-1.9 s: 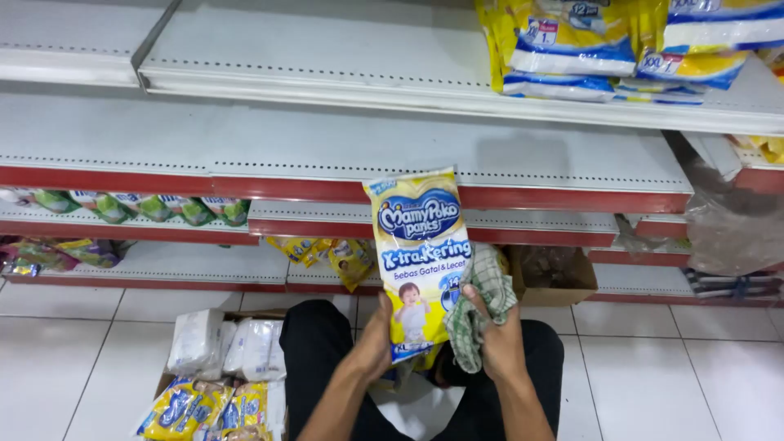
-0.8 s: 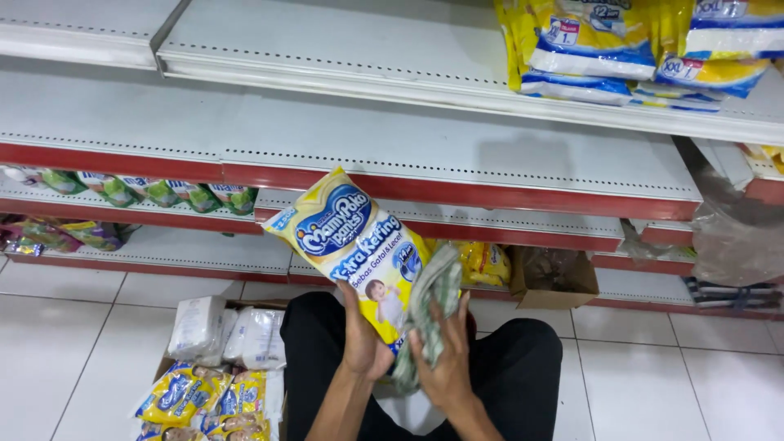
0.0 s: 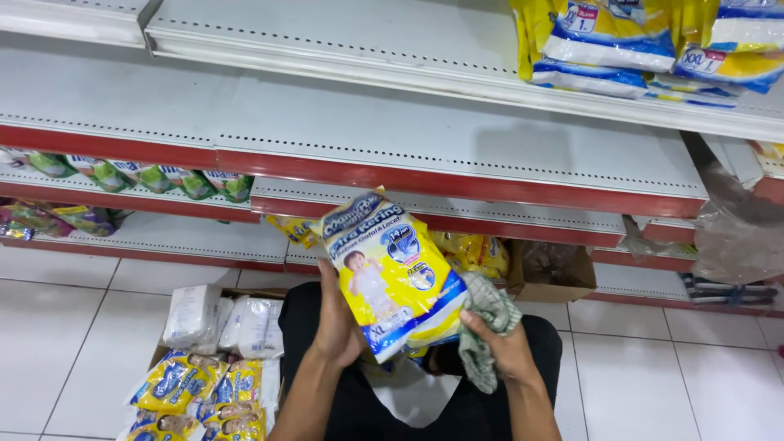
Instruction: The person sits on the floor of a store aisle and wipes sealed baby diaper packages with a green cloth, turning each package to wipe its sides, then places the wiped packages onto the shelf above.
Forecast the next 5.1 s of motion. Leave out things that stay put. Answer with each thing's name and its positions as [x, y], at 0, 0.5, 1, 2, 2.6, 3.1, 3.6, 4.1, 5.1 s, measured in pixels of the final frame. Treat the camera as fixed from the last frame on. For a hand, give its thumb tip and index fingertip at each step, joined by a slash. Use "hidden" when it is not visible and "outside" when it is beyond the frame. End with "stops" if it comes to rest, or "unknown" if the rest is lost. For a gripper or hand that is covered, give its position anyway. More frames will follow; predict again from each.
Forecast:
strip of yellow diaper packs: [392, 279] [436, 295] [441, 295] [418, 287] [389, 288] [398, 288] [402, 296] [425, 286] [407, 270]
green checked cloth: [486, 326] [418, 326] [397, 305] [452, 313] [426, 290] [447, 309] [470, 322] [391, 335] [420, 329]
left hand: [323, 260]/[387, 246] [371, 300]/[428, 298] [345, 303]/[397, 286] [386, 300]/[427, 292] [372, 303]/[410, 292] [357, 283]/[401, 268] [336, 269]/[385, 254] [381, 309]/[412, 297] [350, 286]/[421, 275]
right hand: [461, 317]/[459, 292] [408, 358]/[422, 319] [392, 331]/[395, 304] [429, 333]/[447, 307] [408, 317]/[410, 282] [423, 325]/[432, 283] [453, 308]/[448, 296] [393, 378]/[392, 341] [399, 367]/[408, 314]

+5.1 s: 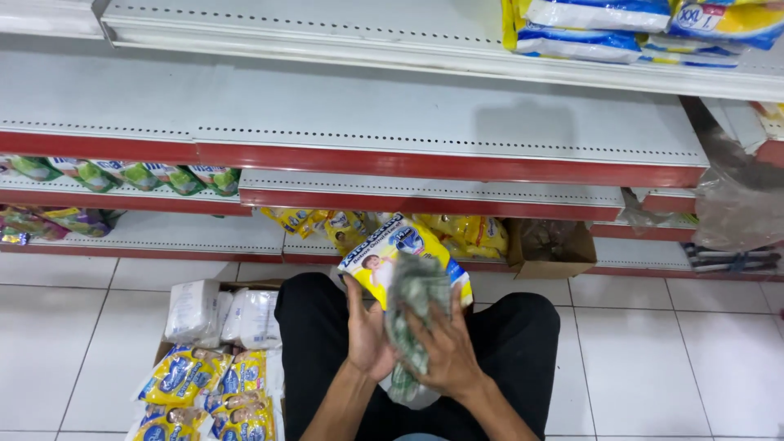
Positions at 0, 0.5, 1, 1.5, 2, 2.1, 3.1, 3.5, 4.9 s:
strip of yellow diaper packs: [398, 260] [407, 281] [445, 287] [400, 304] [410, 303] [407, 299] [433, 287] [395, 284] [383, 276]
green checked cloth: [416, 318] [477, 318] [389, 324] [418, 288] [467, 294] [467, 317] [400, 313] [435, 293] [439, 276]
left hand: [340, 281]/[413, 264] [324, 263]/[394, 256] [360, 289]/[421, 288] [348, 301]/[407, 291] [321, 293]/[408, 280] [310, 278]/[400, 265] [373, 299]/[410, 289] [379, 291]/[407, 292] [353, 291]/[408, 277]
right hand: [397, 358]/[403, 304] [464, 299]/[457, 290] [387, 374]/[390, 340] [411, 304]/[420, 279] [463, 292]/[463, 278] [462, 305]/[456, 288] [396, 322]/[397, 288] [418, 302]/[419, 277] [423, 291]/[432, 263]

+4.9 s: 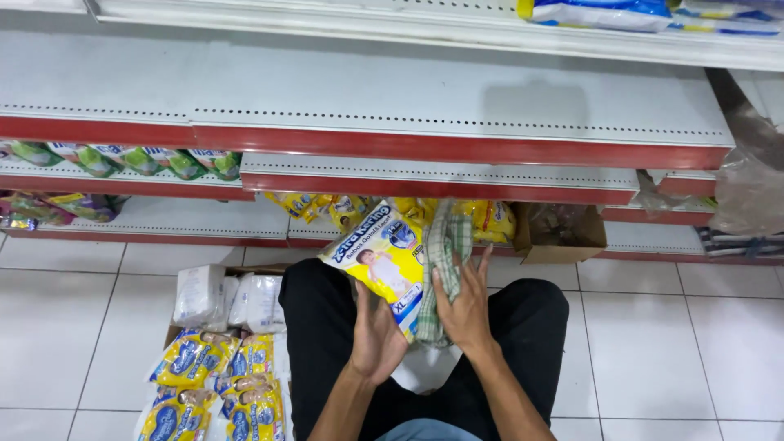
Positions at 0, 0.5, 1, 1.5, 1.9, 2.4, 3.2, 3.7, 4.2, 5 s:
strip of yellow diaper packs: [386, 263] [383, 255] [385, 265] [406, 274] [426, 250] [391, 277] [403, 278] [424, 262] [389, 280] [390, 258]
green checked cloth: [443, 263] [437, 273] [453, 285] [472, 288] [384, 288] [422, 261] [449, 288] [385, 313] [423, 271] [445, 288]
left hand: [355, 279]/[411, 264] [348, 280]/[409, 262] [328, 273]/[393, 257] [389, 283]/[407, 275] [374, 288]/[400, 274] [369, 285]/[402, 270] [367, 276]/[406, 258] [349, 291]/[395, 272] [372, 297]/[408, 281] [348, 266]/[394, 240]
right hand: [427, 279]/[436, 250] [412, 300]/[422, 258] [444, 269]/[441, 269] [465, 267]/[460, 265] [387, 326]/[388, 286] [409, 279]/[412, 254] [434, 310]/[442, 283] [386, 355]/[373, 306] [398, 291]/[415, 252] [429, 297]/[440, 267]

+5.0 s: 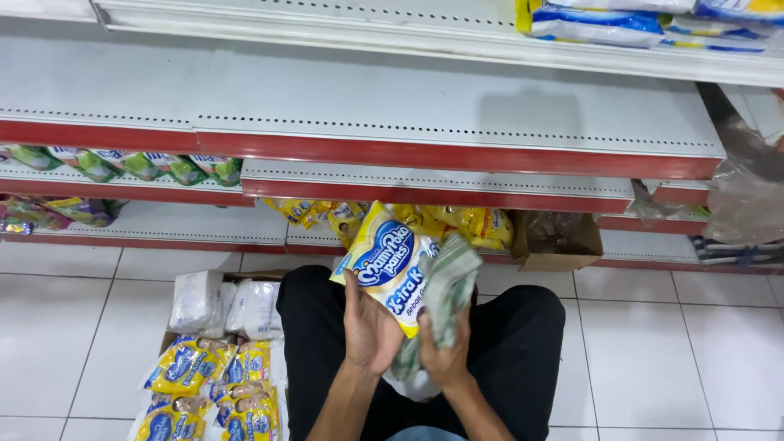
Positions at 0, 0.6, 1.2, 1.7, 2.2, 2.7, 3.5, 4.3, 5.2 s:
strip of yellow diaper packs: [390, 263] [400, 278] [396, 261] [378, 271] [404, 283] [418, 266] [394, 280] [413, 290] [393, 270]
green checked cloth: [443, 294] [468, 300] [412, 289] [419, 272] [472, 303] [408, 310] [447, 292] [486, 287] [432, 279]
left hand: [348, 271]/[394, 246] [341, 259]/[383, 241] [360, 287]/[409, 273] [363, 287]/[419, 278] [337, 276]/[396, 264] [355, 282]/[424, 269] [323, 284]/[403, 270] [382, 290]/[408, 278] [384, 289]/[398, 266]
right hand: [427, 303]/[438, 274] [455, 288]/[451, 279] [396, 329]/[397, 293] [401, 284]/[403, 252] [453, 287]/[449, 281] [400, 342]/[400, 304] [430, 289]/[434, 277] [478, 277]/[476, 271] [413, 292]/[420, 264]

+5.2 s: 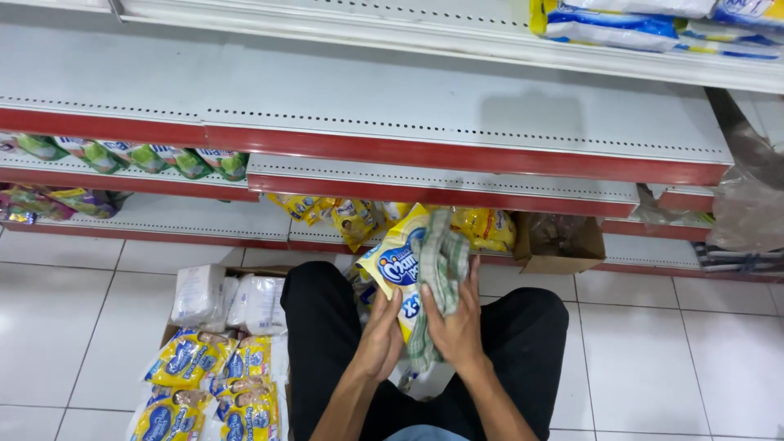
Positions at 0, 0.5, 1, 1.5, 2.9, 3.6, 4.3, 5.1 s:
strip of yellow diaper packs: [399, 269] [397, 263] [385, 251] [398, 266] [406, 263] [403, 286] [397, 287] [403, 288]
green checked cloth: [439, 279] [452, 268] [424, 267] [458, 273] [400, 283] [480, 316] [416, 278] [457, 315]
left hand: [391, 288]/[404, 265] [391, 279]/[400, 257] [360, 271]/[393, 244] [334, 265]/[393, 240] [353, 292]/[405, 274] [325, 267]/[395, 255] [366, 290]/[420, 279] [323, 275]/[398, 260]
right hand: [419, 291]/[427, 264] [443, 261]/[441, 251] [407, 304]/[413, 271] [436, 289]/[450, 266] [378, 325]/[382, 281] [457, 302]/[454, 287] [406, 302]/[419, 263] [446, 293]/[439, 277]

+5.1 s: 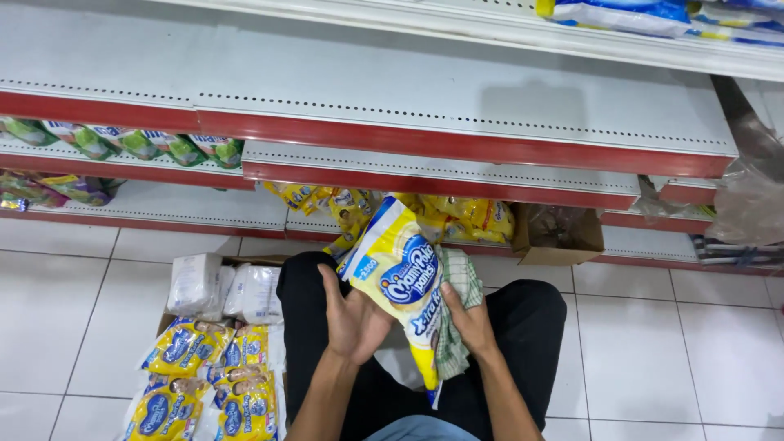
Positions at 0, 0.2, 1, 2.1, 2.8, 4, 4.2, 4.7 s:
strip of yellow diaper packs: [402, 279] [413, 281] [419, 253] [406, 286] [452, 311] [414, 287] [436, 266] [431, 261]
green checked cloth: [457, 306] [465, 293] [408, 295] [471, 325] [508, 335] [494, 272] [403, 298] [389, 304]
left hand: [320, 266]/[397, 251] [336, 274]/[401, 255] [371, 277]/[408, 266] [356, 256]/[397, 245] [463, 343]/[478, 298] [378, 273]/[406, 246] [386, 271]/[413, 251] [378, 276]/[413, 272]
right hand: [445, 285]/[439, 268] [454, 270]/[452, 260] [392, 321]/[392, 279] [456, 298]/[452, 287] [506, 288]/[494, 287] [490, 284]/[480, 268] [383, 349]/[391, 295] [391, 322]/[377, 283]

